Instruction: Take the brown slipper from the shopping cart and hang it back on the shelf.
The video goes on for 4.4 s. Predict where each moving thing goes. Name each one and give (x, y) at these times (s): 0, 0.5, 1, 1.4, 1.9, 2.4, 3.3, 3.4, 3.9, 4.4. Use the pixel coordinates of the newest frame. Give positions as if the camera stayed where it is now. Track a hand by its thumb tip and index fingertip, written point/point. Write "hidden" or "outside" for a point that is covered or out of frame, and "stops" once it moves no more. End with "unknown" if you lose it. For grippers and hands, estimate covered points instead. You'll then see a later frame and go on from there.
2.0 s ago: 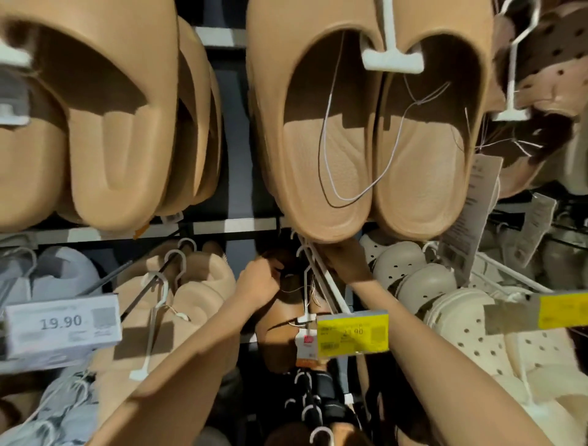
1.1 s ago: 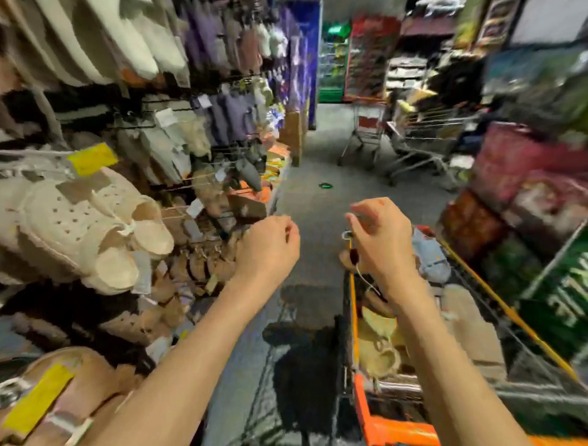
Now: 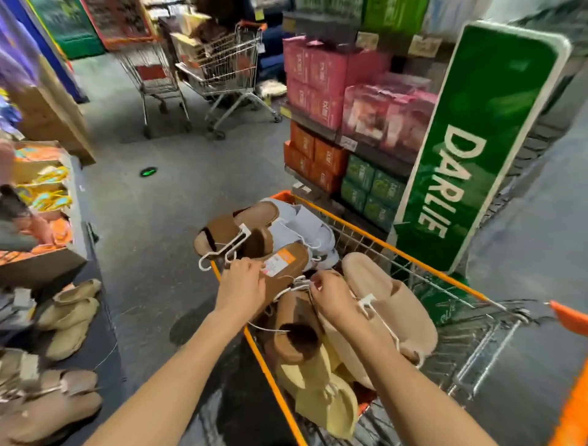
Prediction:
brown slipper pair on white hanger: (288, 300) (276, 290) (278, 294) (277, 294) (276, 304) (277, 317) (277, 325) (274, 328) (273, 340) (271, 342)
left hand: (260, 272)/(261, 262) (269, 274)/(273, 268) (268, 275)/(269, 272) (271, 273)/(271, 274) (272, 276)/(275, 276) (276, 277)/(279, 280) (263, 306)/(274, 302) (257, 311)/(261, 309) (259, 315)/(260, 313) (256, 331)/(251, 337)
right hand: (312, 280)/(312, 281) (269, 289)/(276, 286) (272, 296)/(290, 286) (283, 283)/(296, 278) (284, 298)/(289, 292) (292, 305)/(298, 299) (283, 297)/(290, 293) (290, 293)/(296, 289) (278, 300)/(286, 294) (276, 304)/(268, 298)

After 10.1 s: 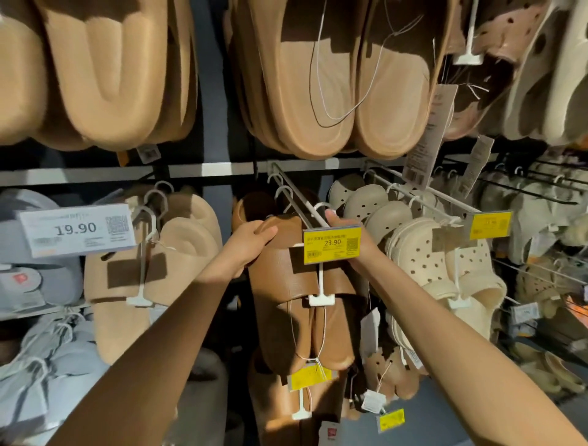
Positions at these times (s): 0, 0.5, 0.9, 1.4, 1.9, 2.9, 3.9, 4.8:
brown slipper pair on white hanger: (305, 292) (275, 278) (287, 282) (274, 259) stops
left hand: (275, 224)/(280, 228) (254, 221)/(254, 221) (255, 226)/(250, 228) (384, 322)/(385, 331) outside outside outside outside

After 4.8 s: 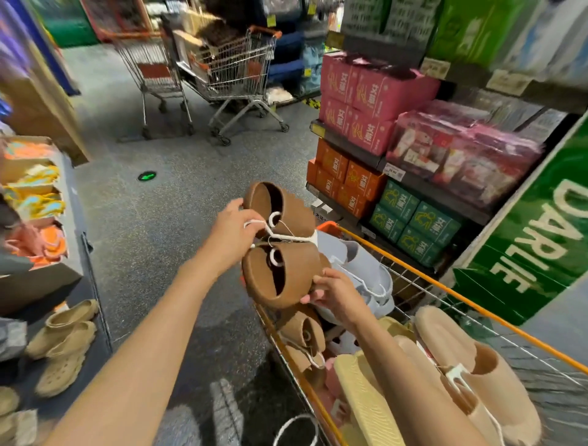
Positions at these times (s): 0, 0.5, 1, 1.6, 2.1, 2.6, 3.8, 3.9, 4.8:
brown slipper pair on white hanger: (284, 246) outside hidden hidden hidden hidden hidden hidden hidden
left hand: (260, 221)/(266, 225) outside unknown
right hand: (312, 280)/(311, 280) (161, 369)/(163, 380) unknown

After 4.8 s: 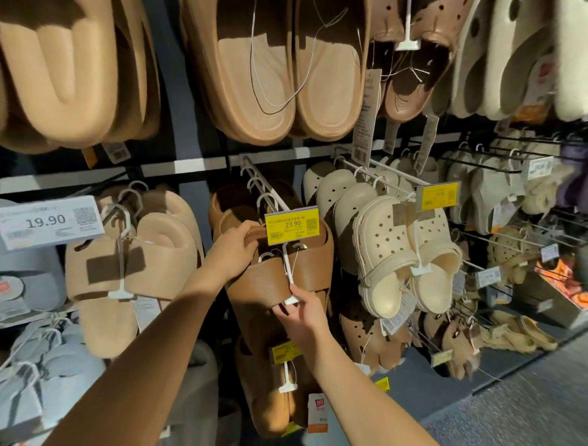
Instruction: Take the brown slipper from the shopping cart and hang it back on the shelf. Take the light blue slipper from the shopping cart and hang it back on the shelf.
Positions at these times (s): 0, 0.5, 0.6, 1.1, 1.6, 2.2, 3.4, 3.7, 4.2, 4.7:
left hand: (258, 241)/(262, 223) (282, 263)/(257, 235) (304, 275)/(282, 248) (580, 297)/(560, 291) outside outside unknown
right hand: (284, 289)/(288, 282) (323, 295)/(324, 284) (340, 279)/(342, 272) outside unknown

